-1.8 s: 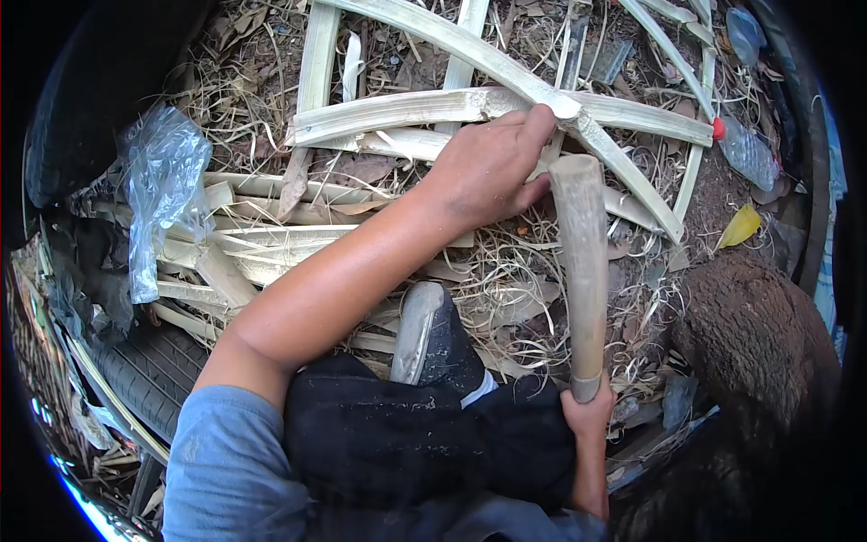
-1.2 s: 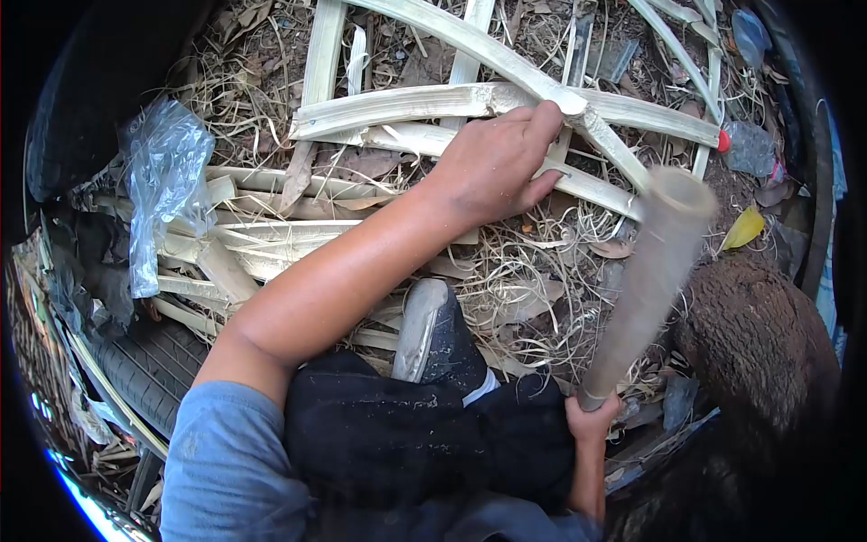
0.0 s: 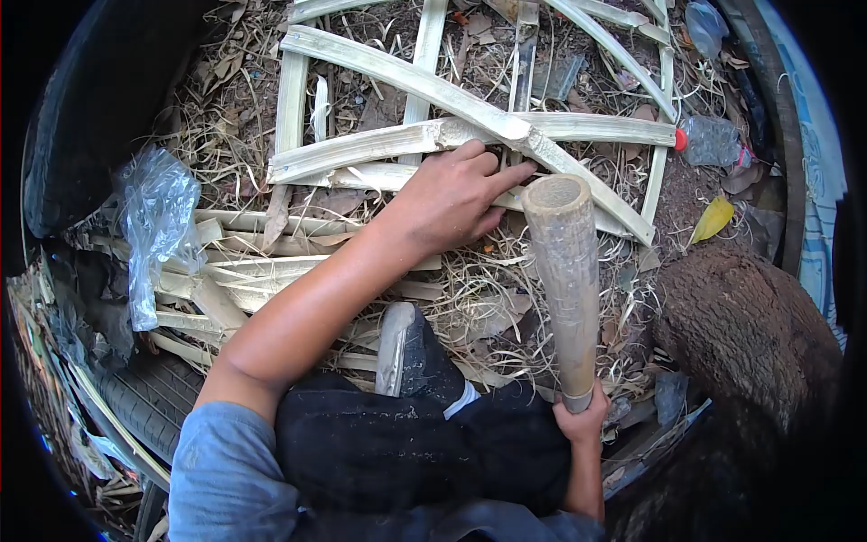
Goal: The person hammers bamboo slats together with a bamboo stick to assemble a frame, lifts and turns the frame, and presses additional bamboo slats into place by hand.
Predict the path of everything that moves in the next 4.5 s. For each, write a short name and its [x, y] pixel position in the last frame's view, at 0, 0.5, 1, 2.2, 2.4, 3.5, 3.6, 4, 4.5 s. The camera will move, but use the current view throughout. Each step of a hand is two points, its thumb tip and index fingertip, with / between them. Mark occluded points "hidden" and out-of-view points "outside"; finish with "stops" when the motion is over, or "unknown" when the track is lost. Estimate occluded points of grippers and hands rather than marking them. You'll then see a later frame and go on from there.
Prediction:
thick bamboo stick: [569, 287] [586, 274] [618, 275] [561, 287] [545, 292] [602, 312] [553, 289] [546, 285] [576, 289]
left hand: [493, 213]/[519, 171] [495, 208]/[520, 176] [518, 175]/[521, 150] [470, 185]/[528, 100] stops

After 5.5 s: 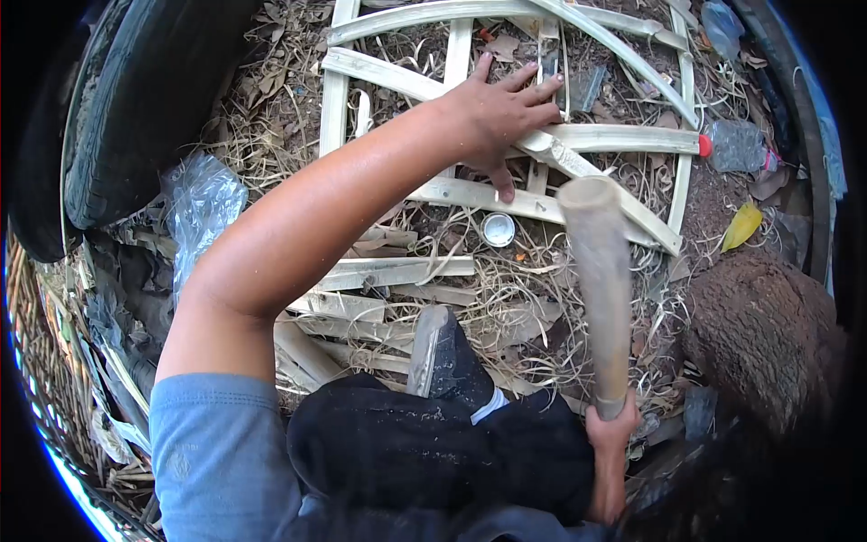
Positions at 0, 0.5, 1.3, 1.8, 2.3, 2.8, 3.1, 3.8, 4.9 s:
thick bamboo stick: [603, 293] [597, 294] [562, 302] [586, 286] [584, 310] [584, 284] [623, 279] [665, 302] [588, 310]
left hand: [498, 185]/[557, 105] [494, 190]/[553, 110] [495, 187]/[558, 108] [486, 163]/[556, 113] [491, 186]/[557, 114] [496, 197]/[560, 117] [497, 201]/[554, 114] [493, 195]/[554, 114] unknown
right hand: [594, 398]/[615, 383] [588, 403]/[609, 387] [596, 400]/[621, 384] [604, 394]/[628, 378] [609, 395]/[627, 376] [604, 402]/[625, 383] [608, 383]/[628, 368] [608, 394]/[628, 376] [621, 401]/[640, 384]

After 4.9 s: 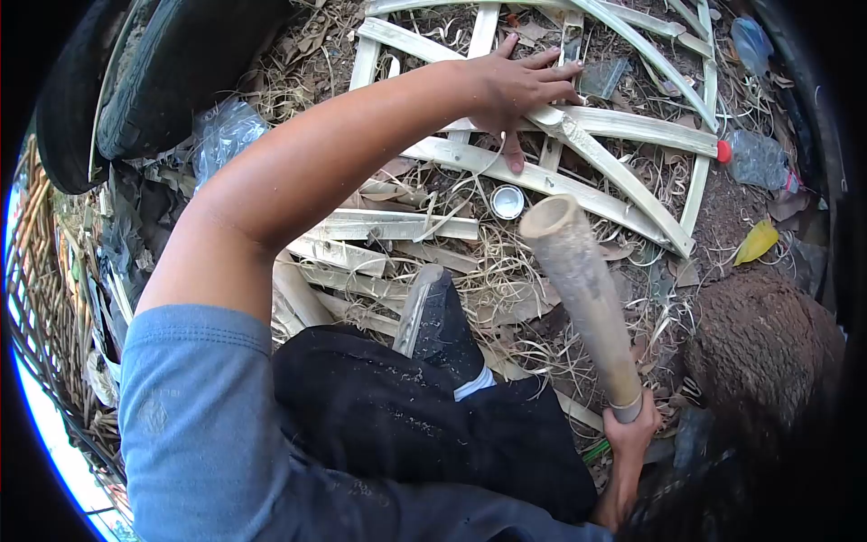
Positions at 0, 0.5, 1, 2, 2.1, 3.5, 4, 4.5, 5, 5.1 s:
thick bamboo stick: [592, 305] [612, 309] [611, 322] [600, 279] [628, 292] [590, 270] [610, 269] [595, 267] [587, 259] [585, 299]
right hand: [614, 406]/[636, 391] [673, 423]/[696, 409] [675, 427]/[696, 408] [609, 400]/[630, 378] [608, 399]/[631, 378] [604, 385]/[627, 372] [604, 385]/[630, 368] [603, 392]/[627, 375] [603, 389]/[629, 374] [598, 404]/[622, 380]

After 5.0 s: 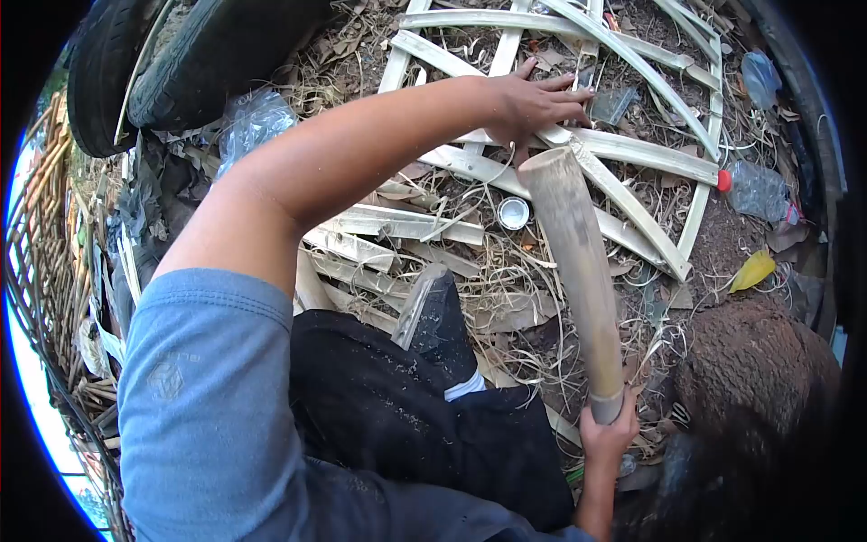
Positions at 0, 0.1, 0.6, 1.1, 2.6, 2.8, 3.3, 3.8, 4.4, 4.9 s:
thick bamboo stick: [585, 278] [580, 316] [645, 296] [692, 303] [669, 374] [654, 367] [638, 356] [640, 356] [659, 347] [606, 305]
left hand: [513, 153]/[585, 121] [516, 168]/[587, 120] [520, 184]/[587, 121] [535, 178]/[607, 107] [571, 196]/[548, 186] [561, 196]/[544, 180] [539, 221]/[573, 177] [538, 213]/[568, 178] [550, 209]/[555, 170] [554, 202]/[550, 186]
right hand: [592, 405]/[619, 392] [586, 419]/[611, 398] [599, 405]/[623, 392] [607, 444]/[638, 430] [583, 447]/[596, 434] [572, 444]/[586, 434] [566, 438]/[579, 426] [566, 439]/[579, 427] [573, 446]/[598, 434] [574, 428]/[598, 413]

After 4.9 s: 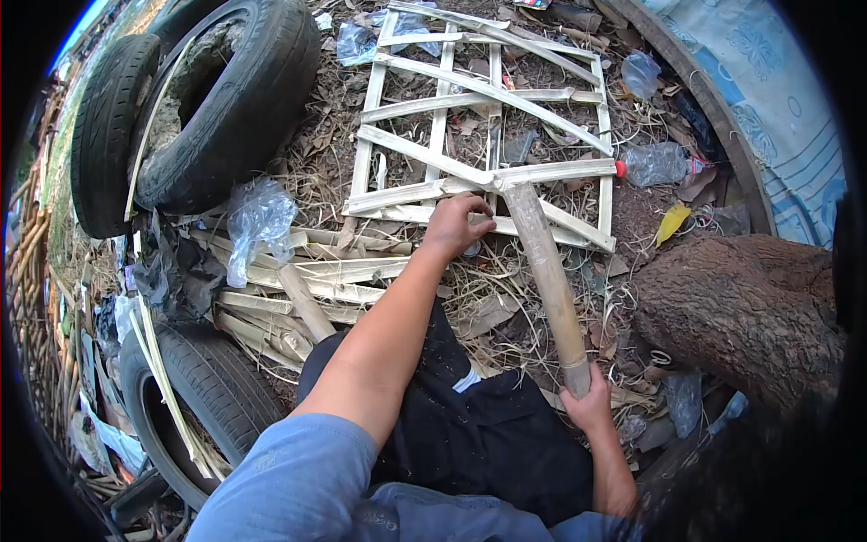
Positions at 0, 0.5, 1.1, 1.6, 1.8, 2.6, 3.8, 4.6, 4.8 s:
thick bamboo stick: [553, 287] [547, 292] [543, 297] [546, 295] [545, 296] [540, 298] [539, 298] [555, 290] [550, 291]
left hand: [491, 226]/[486, 216] [491, 225]/[481, 219] [490, 226]/[484, 220] [490, 227]/[484, 220] [490, 227]/[483, 219] [487, 220]/[480, 210] [490, 228]/[470, 196] stops

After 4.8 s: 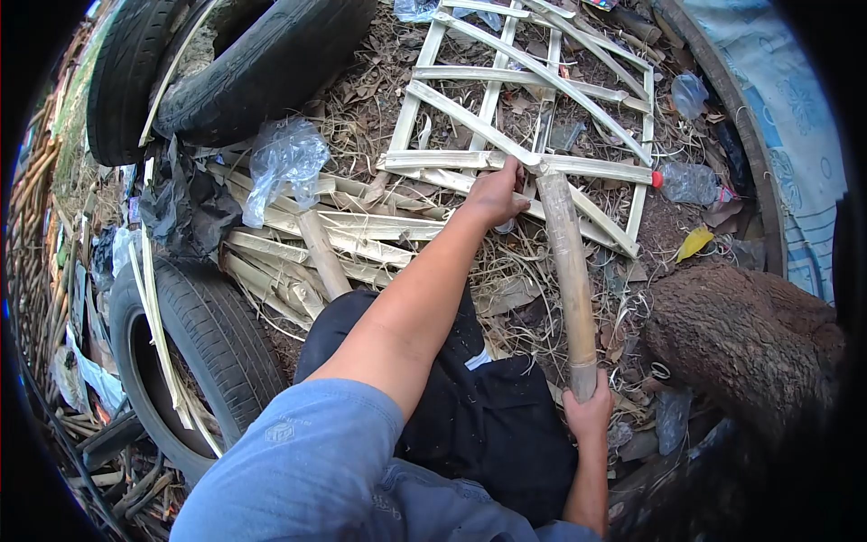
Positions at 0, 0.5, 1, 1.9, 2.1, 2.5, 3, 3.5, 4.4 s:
thick bamboo stick: [574, 283] [595, 278] [583, 278] [578, 279] [580, 280] [595, 278] [623, 277] [639, 279] [631, 275]
bamboo slat lattice frame: [527, 104] [527, 104] [527, 104] [527, 102] [529, 102] [535, 103] [543, 109] [559, 109] [570, 104]
left hand: [526, 207]/[515, 176] [524, 207]/[523, 180] [528, 206]/[536, 188] [523, 203]/[534, 188] [530, 202]/[537, 173] [539, 196]/[552, 182] [547, 203]/[560, 185] [554, 204]/[570, 194] [559, 199]/[616, 146]
right hand: [572, 390]/[589, 373] [579, 387]/[598, 372] [575, 388]/[594, 374] [574, 389]/[593, 376] [577, 389]/[594, 376] [586, 390]/[605, 376] [603, 390]/[622, 381] [614, 392]/[632, 380] [612, 379]/[628, 370]

